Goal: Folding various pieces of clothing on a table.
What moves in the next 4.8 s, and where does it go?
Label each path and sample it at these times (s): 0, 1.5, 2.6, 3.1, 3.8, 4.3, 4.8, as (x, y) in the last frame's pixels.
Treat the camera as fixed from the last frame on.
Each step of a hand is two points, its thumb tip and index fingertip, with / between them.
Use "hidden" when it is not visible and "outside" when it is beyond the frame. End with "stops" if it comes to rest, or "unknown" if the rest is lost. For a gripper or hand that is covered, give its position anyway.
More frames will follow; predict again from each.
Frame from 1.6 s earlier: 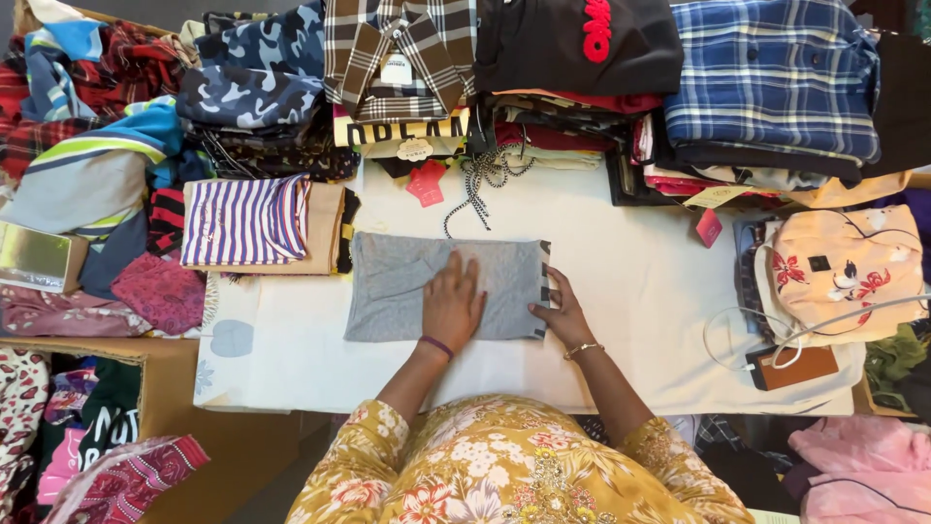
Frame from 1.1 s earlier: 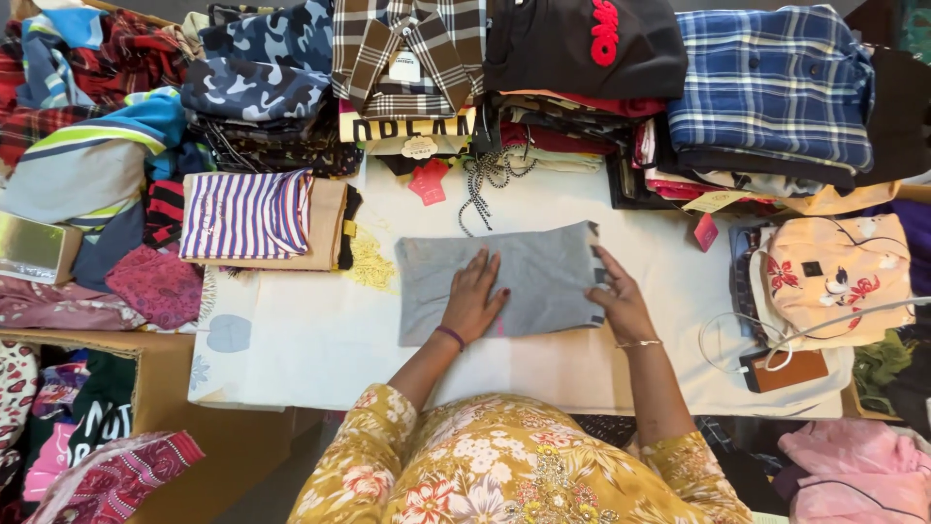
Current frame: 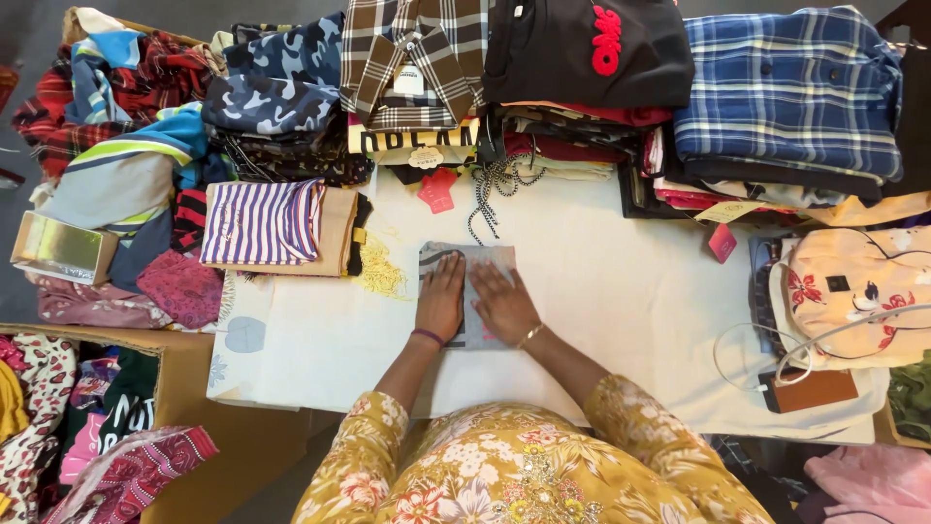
grey t-shirt: (467, 295) (412, 269) (274, 226) (271, 217) stops
dark green donut t-shirt: (116, 405) (116, 405) (116, 405) (146, 417) (340, 321) (495, 304) (635, 337)
left hand: (461, 290)/(461, 258) (387, 268)/(407, 252) (275, 274)/(276, 269) (187, 397)/(140, 408) (454, 342)/(439, 321) (498, 295)/(496, 276) (566, 315)/(557, 308)
right hand: (474, 304)/(472, 271) (550, 306)/(557, 277) (554, 310)/(554, 283) (562, 312)/(564, 285) (558, 288)/(543, 278) (562, 311)/(564, 293) (598, 367)/(593, 313)

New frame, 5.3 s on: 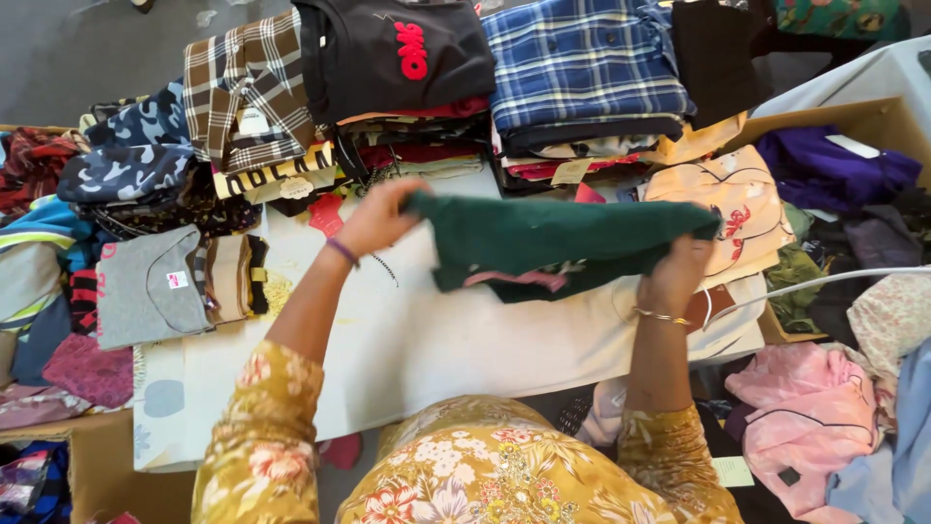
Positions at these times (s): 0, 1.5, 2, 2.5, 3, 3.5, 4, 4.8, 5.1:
dark green donut t-shirt: (560, 245) (416, 267) (427, 302) (422, 274) (416, 246) (413, 262) (405, 272) (406, 276) (407, 264)
left hand: (428, 224)/(433, 207) (321, 332)/(301, 320) (319, 290)/(304, 289) (317, 253)/(310, 250) (352, 242)/(341, 217) (353, 283)/(335, 257) (381, 328)/(371, 294) (344, 380)/(347, 369) (334, 322)/(334, 320)
right hand: (681, 217)/(685, 208) (549, 306)/(561, 294) (531, 273)/(539, 254) (514, 215)/(528, 207) (500, 219)/(510, 196) (504, 260)/(513, 229) (458, 323)/(456, 289) (541, 332)/(545, 326) (543, 296)/(547, 294)

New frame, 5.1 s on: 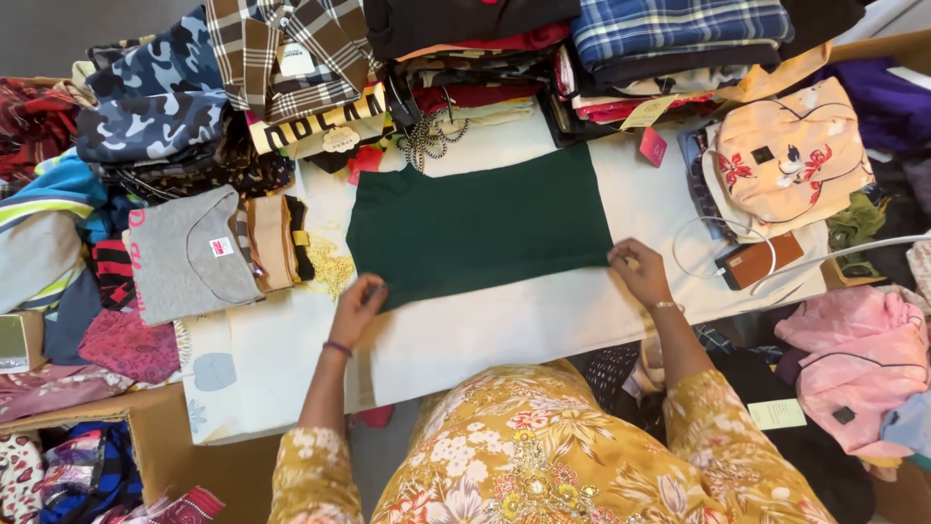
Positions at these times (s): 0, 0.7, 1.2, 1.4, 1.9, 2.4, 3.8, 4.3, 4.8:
dark green donut t-shirt: (480, 230) (474, 227) (482, 227) (489, 233) (471, 245) (488, 249) (484, 261) (485, 253) (440, 258)
left hand: (386, 291)/(385, 288) (396, 285)/(391, 257) (389, 278)/(375, 253) (365, 227)/(356, 216) (353, 213)/(353, 213) (366, 250)/(367, 233) (405, 252)/(379, 218) (405, 249)/(380, 217) (413, 238)/(419, 217)
right hand: (608, 256)/(612, 254) (538, 265)/(542, 235) (581, 260)/(591, 228) (596, 217)/(598, 202) (561, 179)/(550, 168) (544, 233)/(545, 213) (561, 216)/(582, 183) (579, 216)/(602, 216) (505, 218)/(517, 213)

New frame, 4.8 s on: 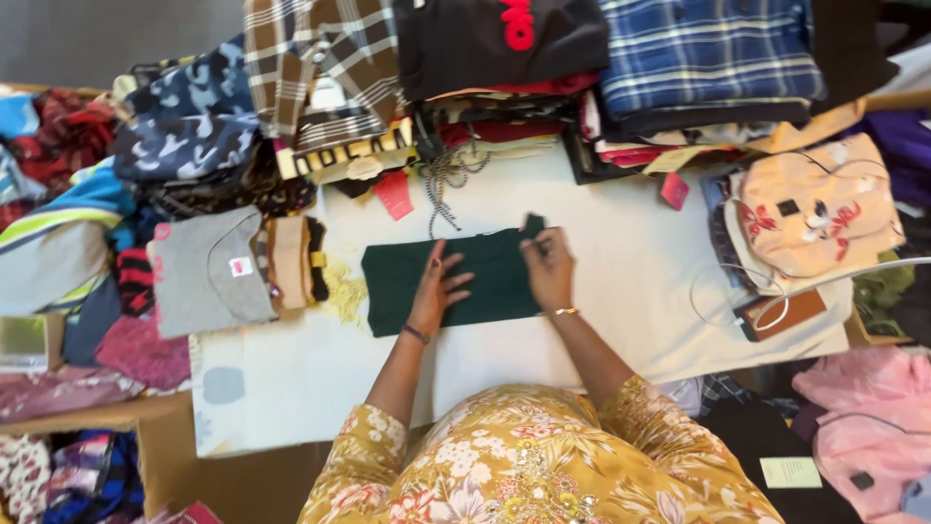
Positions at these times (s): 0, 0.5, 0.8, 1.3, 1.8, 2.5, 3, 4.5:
dark green donut t-shirt: (458, 281) (440, 288) (445, 284) (436, 282) (433, 283) (444, 278) (402, 297) (229, 271)
left hand: (434, 261)/(440, 240) (415, 272)/(423, 262) (444, 280)/(440, 255) (397, 269)/(385, 250) (436, 278)/(414, 248) (474, 330)/(457, 274) (383, 290)/(403, 276) (226, 251)/(166, 248)
right hand: (523, 247)/(535, 243) (486, 286)/(490, 253) (499, 300)/(496, 280) (486, 299)/(483, 280) (463, 274)/(461, 238) (495, 294)/(491, 279) (527, 267)/(534, 240) (534, 287)/(539, 254)

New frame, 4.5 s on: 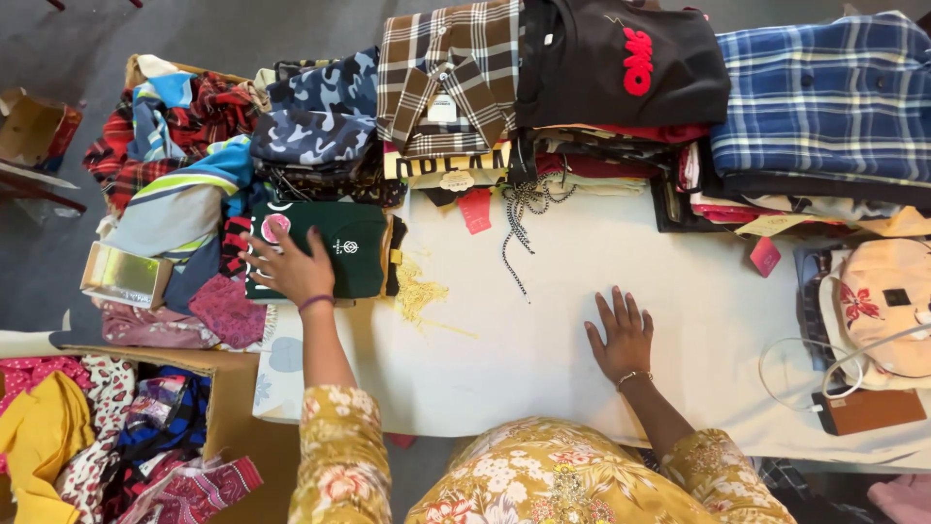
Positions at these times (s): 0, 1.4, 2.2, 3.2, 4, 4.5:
blue and black striped t-shirt: (163, 413) (172, 415) (437, 354) (532, 346) (520, 342) (448, 321)
left hand: (312, 232)/(264, 218) (217, 423)/(195, 430) (514, 336)/(521, 330) (537, 341)/(522, 287) (458, 283)/(462, 274) (361, 287)/(363, 279)
right hand: (588, 326)/(599, 296) (591, 320)/(602, 291) (522, 355)/(521, 336) (544, 339)/(548, 322) (549, 339)/(543, 318) (664, 316)/(661, 319)

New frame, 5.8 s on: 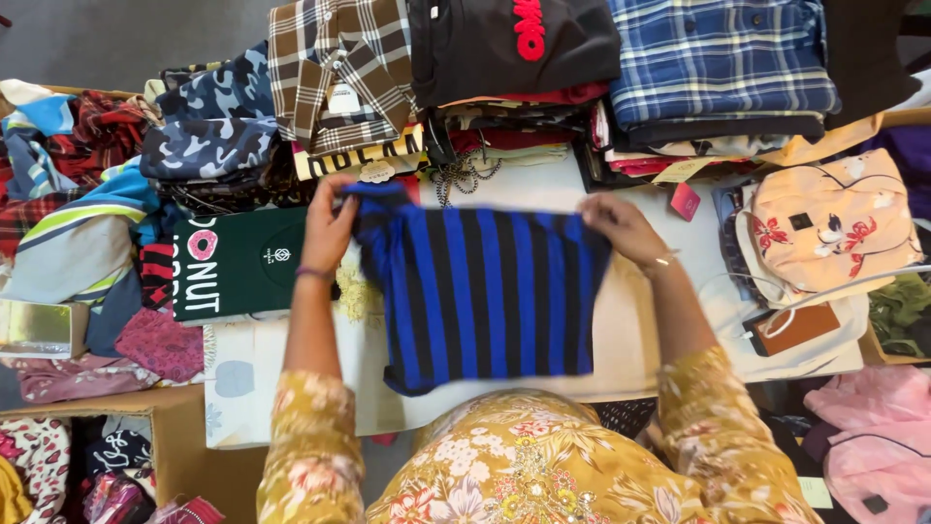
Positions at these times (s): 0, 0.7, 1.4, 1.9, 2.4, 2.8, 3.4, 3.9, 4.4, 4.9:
blue and black striped t-shirt: (487, 291) (489, 260) (494, 290) (497, 294) (488, 292) (487, 283) (480, 273) (478, 266) (475, 256) (473, 260)
left hand: (359, 205)/(356, 192) (402, 332)/(389, 328) (376, 293)/(375, 287) (397, 263)/(391, 260) (377, 229)/(359, 219) (379, 201)/(373, 191) (403, 393)/(399, 359) (383, 331)/(385, 327) (383, 300)/(372, 276) (409, 295)/(406, 264)
right hand: (584, 226)/(583, 223) (582, 306)/(595, 309) (595, 306)/(606, 289) (565, 227)/(570, 204) (565, 197)/(572, 192) (579, 188)/(577, 187) (563, 364)/(561, 335) (582, 322)/(579, 312) (574, 281)/(579, 259) (543, 290)/(545, 256)

